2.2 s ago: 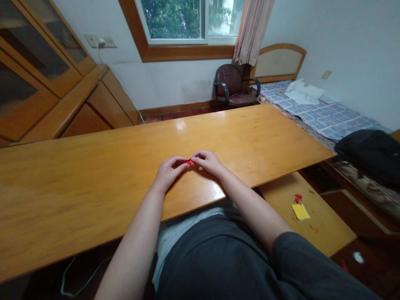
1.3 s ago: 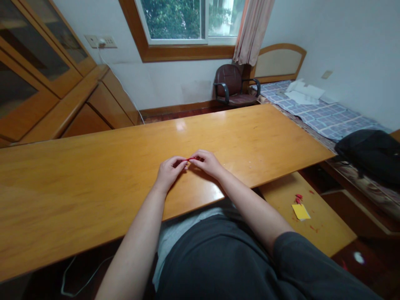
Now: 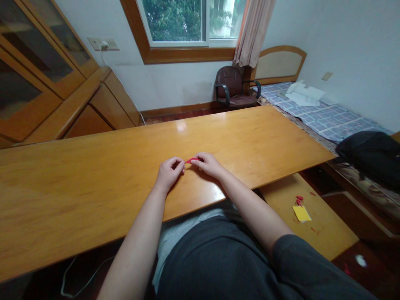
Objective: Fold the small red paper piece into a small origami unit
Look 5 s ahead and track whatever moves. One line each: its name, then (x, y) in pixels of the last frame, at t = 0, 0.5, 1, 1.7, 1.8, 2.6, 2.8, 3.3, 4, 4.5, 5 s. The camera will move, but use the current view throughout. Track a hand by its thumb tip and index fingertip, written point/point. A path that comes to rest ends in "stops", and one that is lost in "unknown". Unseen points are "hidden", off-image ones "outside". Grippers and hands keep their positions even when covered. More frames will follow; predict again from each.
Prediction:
left hand: (184, 163)/(184, 166) (185, 163)/(185, 166) (187, 166)/(187, 168) (189, 167)/(188, 170) (189, 167)/(188, 170) (187, 165)/(187, 165) (186, 164)/(186, 164) (186, 163)/(186, 162) (185, 162)/(182, 157) stops
right hand: (191, 161)/(192, 164) (191, 162)/(192, 164) (190, 164)/(191, 164) (192, 164)/(193, 165) (192, 164)/(193, 165) (191, 163)/(191, 163) (191, 162)/(191, 162) (192, 162)/(191, 161) (193, 161)/(189, 160) (191, 163)/(190, 156) (190, 165)/(189, 163)

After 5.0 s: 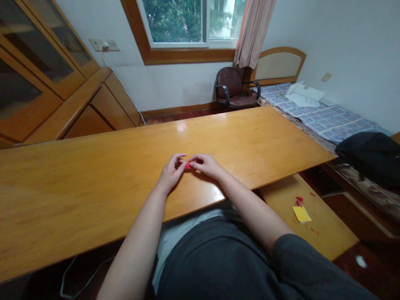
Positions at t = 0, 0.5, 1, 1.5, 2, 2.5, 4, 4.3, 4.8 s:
left hand: (186, 164)/(186, 157) (187, 164)/(188, 166) (187, 165)/(188, 168) (188, 165)/(188, 168) (187, 163)/(188, 167) (186, 162)/(186, 166) (188, 163)/(186, 164) (188, 164)/(187, 166) (189, 166)/(187, 167)

